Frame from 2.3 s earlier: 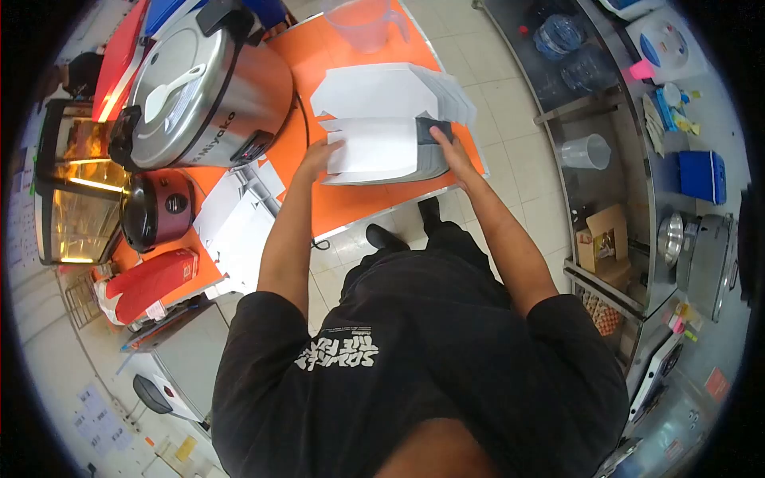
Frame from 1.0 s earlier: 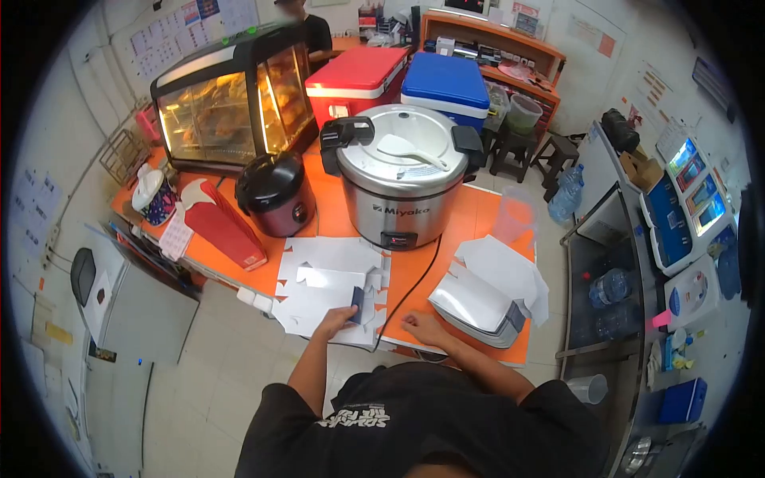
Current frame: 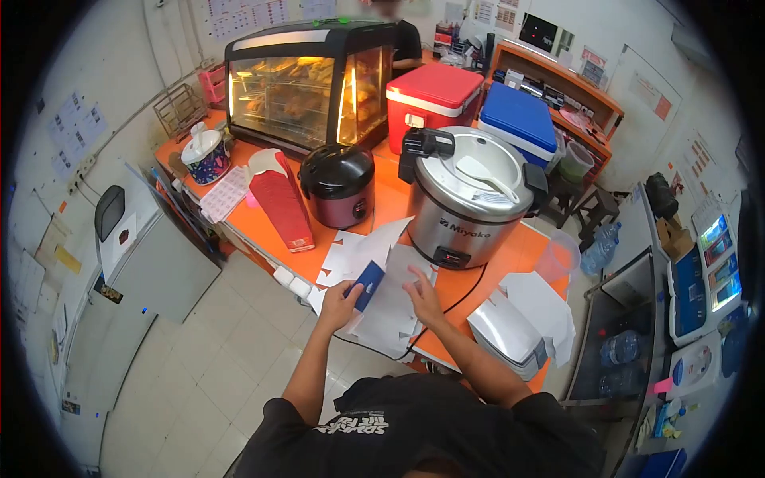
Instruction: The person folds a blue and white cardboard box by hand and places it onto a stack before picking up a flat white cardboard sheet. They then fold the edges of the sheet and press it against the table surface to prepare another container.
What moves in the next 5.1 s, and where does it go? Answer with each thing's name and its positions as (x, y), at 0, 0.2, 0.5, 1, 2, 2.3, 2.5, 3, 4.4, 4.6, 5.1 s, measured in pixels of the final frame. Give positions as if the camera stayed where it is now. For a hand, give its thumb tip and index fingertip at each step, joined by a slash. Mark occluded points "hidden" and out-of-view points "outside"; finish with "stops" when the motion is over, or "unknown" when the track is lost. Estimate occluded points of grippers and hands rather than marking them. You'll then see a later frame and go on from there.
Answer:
blue and white cardboard box blank: (365, 269) (397, 293) (415, 340) (464, 365) (467, 376) (483, 338) (480, 334) (472, 332) (512, 345) (542, 334) (539, 295)
left hand: (358, 282)/(357, 282) (376, 305)/(378, 306) (410, 330)/(416, 334) (460, 357)/(458, 366) (462, 367)/(458, 371) (431, 332)/(435, 320) (451, 321)/(446, 312) (449, 313)/(444, 303) (496, 359)/(497, 349) (529, 354)/(531, 339) (542, 328)/(540, 325)
right hand: (407, 282)/(409, 268) (418, 290)/(422, 263) (443, 324)/(444, 300) (473, 353)/(475, 348) (473, 376)/(468, 365) (493, 344)/(490, 334) (484, 339)/(485, 325) (484, 344)/(486, 331) (502, 374)/(510, 347) (536, 364)/(544, 342) (564, 347)/(573, 336)

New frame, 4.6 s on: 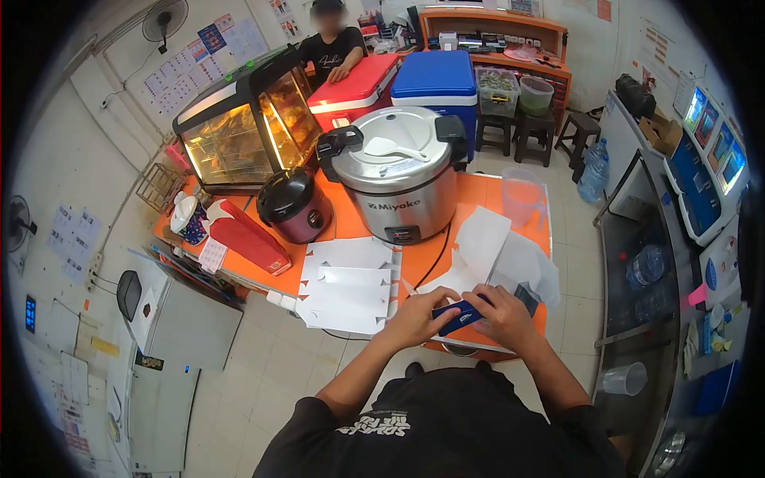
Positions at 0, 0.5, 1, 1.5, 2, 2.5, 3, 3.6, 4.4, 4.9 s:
blue and white cardboard box blank: (460, 284) (483, 243) (481, 264) (483, 272) (486, 273) (486, 274) (486, 272) (492, 274) stops
left hand: (455, 309)/(457, 292) (504, 275)/(502, 273) (500, 292)/(496, 288) (498, 305)/(498, 305) (511, 299)/(507, 300) (513, 294)/(510, 300) (513, 296)/(507, 301) (400, 291)/(383, 284) (388, 275)/(381, 272) (368, 271)/(371, 274)
right hand: (477, 318)/(468, 292) (540, 289)/(547, 274) (524, 304)/(522, 310) (518, 301)/(524, 299) (524, 304)/(528, 299) (519, 301)/(515, 297) (518, 296)/(516, 303) (518, 299)/(522, 295) (514, 293)/(530, 293) (514, 295)/(535, 296)

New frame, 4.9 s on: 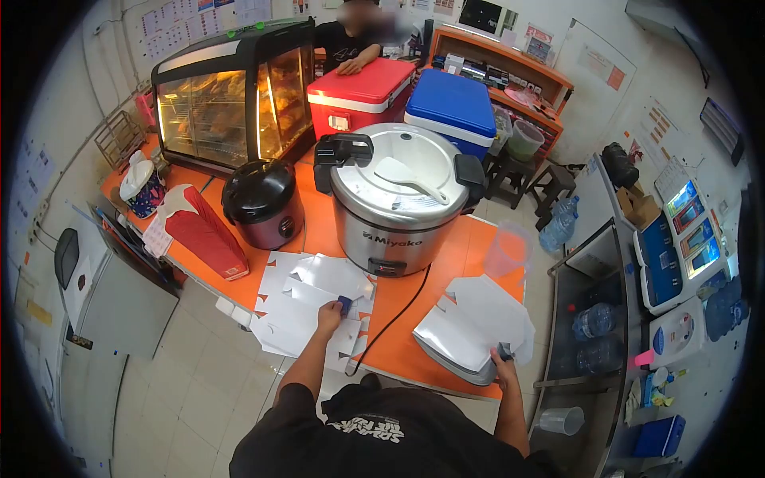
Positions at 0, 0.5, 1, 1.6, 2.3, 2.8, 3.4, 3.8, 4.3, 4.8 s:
blue and white cardboard box blank: (471, 325) (471, 324) (472, 324) (490, 328) stops
blue and white cardboard box blank: (308, 304) (306, 304) (317, 298) (405, 344) (457, 346) (495, 368) (501, 380) (507, 380) stops
left hand: (341, 299)/(342, 302) (343, 298)/(344, 301) (314, 267)/(319, 274) (412, 332)/(416, 333) (435, 342)/(435, 349) (486, 373)/(479, 386) (506, 387)/(499, 398) (512, 383)/(505, 396) (515, 385)/(510, 397) (512, 388)/(504, 399)
right hand: (490, 348)/(506, 348) (489, 347)/(505, 347) (493, 346)/(502, 348) (425, 335)/(426, 309) (509, 326)/(504, 321) (523, 358)/(520, 350) (523, 370)/(516, 360) (533, 369)/(525, 359) (531, 369)/(527, 360) (528, 385)/(520, 372)

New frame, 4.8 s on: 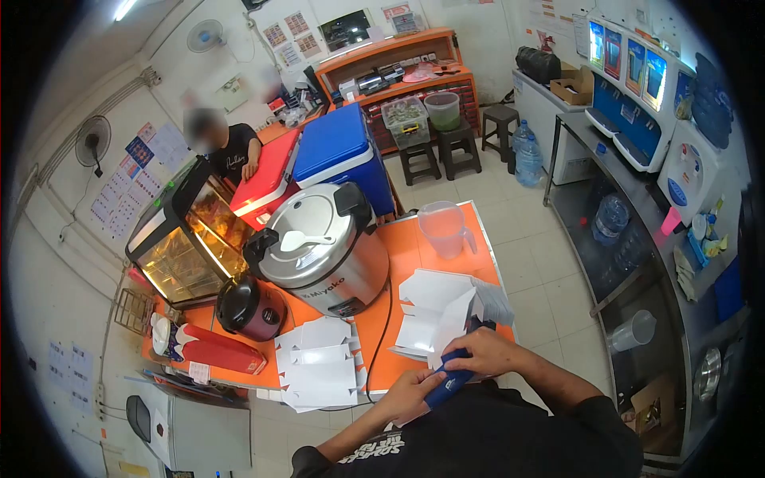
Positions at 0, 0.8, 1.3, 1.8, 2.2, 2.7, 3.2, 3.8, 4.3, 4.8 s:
blue and white cardboard box blank: (452, 358) (458, 366) (476, 310) (478, 317) (466, 313) (395, 304) (432, 315) stops
left hand: (442, 370)/(448, 382) (456, 367)/(457, 376) (439, 334)/(432, 327) (467, 323)/(459, 309) (476, 333)/(476, 321) (426, 323)/(422, 317) (461, 336)/(457, 339) (469, 329)/(468, 332) (455, 353)/(452, 324) (458, 356)/(456, 323)
right hand: (451, 362)/(447, 351) (469, 377)/(453, 366) (491, 324)/(486, 302) (492, 334)/(488, 321) (491, 331)/(483, 319) (475, 308)/(467, 304) (486, 340)/(490, 332) (475, 334)/(480, 320) (464, 334)/(488, 322) (464, 337)/(488, 325)

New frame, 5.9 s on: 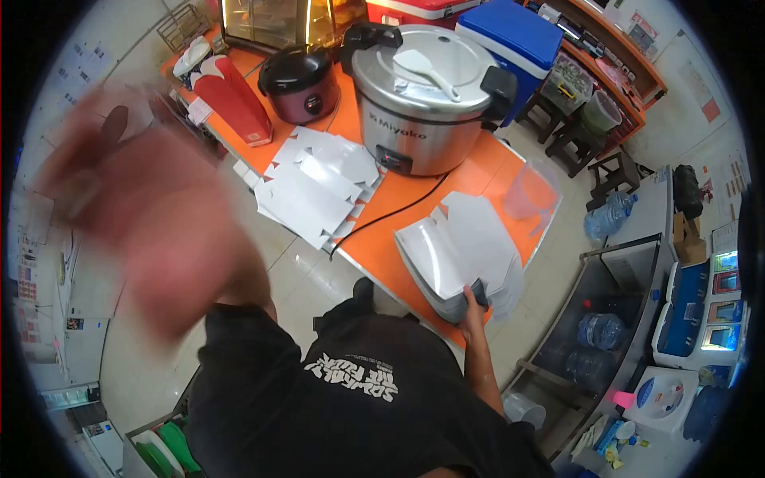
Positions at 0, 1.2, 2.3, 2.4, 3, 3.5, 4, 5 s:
blue and white cardboard box blank: (314, 185) (310, 179) (313, 180) (313, 180) (306, 173) (310, 164) (412, 269) (458, 320)
left hand: (157, 222)/(121, 184) (346, 193)/(334, 173) (331, 201)/(329, 206) (330, 199)/(327, 206) (311, 184)/(311, 187) (277, 175)/(279, 176) (398, 289)/(402, 279) (455, 326)/(457, 330)
right hand: (465, 285)/(479, 291) (469, 289)/(480, 290) (432, 277)/(434, 279) (380, 253)/(382, 249) (326, 234)/(335, 218) (338, 231)/(349, 196) (441, 277)/(455, 253) (484, 337)/(488, 323)

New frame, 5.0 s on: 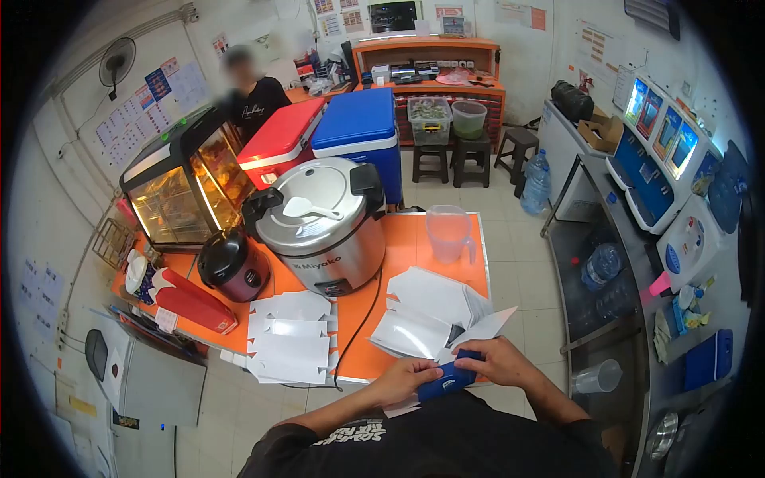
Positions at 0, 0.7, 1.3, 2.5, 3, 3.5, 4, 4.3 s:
blue and white cardboard box blank: (452, 364) (450, 361) (438, 364) (394, 319) (386, 315) (385, 279) (393, 269) (419, 285)
left hand: (439, 369)/(446, 371) (444, 369)/(448, 372) (439, 367)/(443, 368) (373, 322)/(367, 309) (370, 337)/(367, 319) (267, 259)/(245, 224) (397, 331)/(397, 314) (420, 331)/(419, 325)
right hand: (461, 361)/(461, 350) (456, 370)/(452, 353) (453, 366)/(449, 349) (421, 332)/(420, 325) (406, 336)/(404, 329) (399, 313)/(398, 307) (423, 316)/(411, 307) (459, 340)/(445, 331)

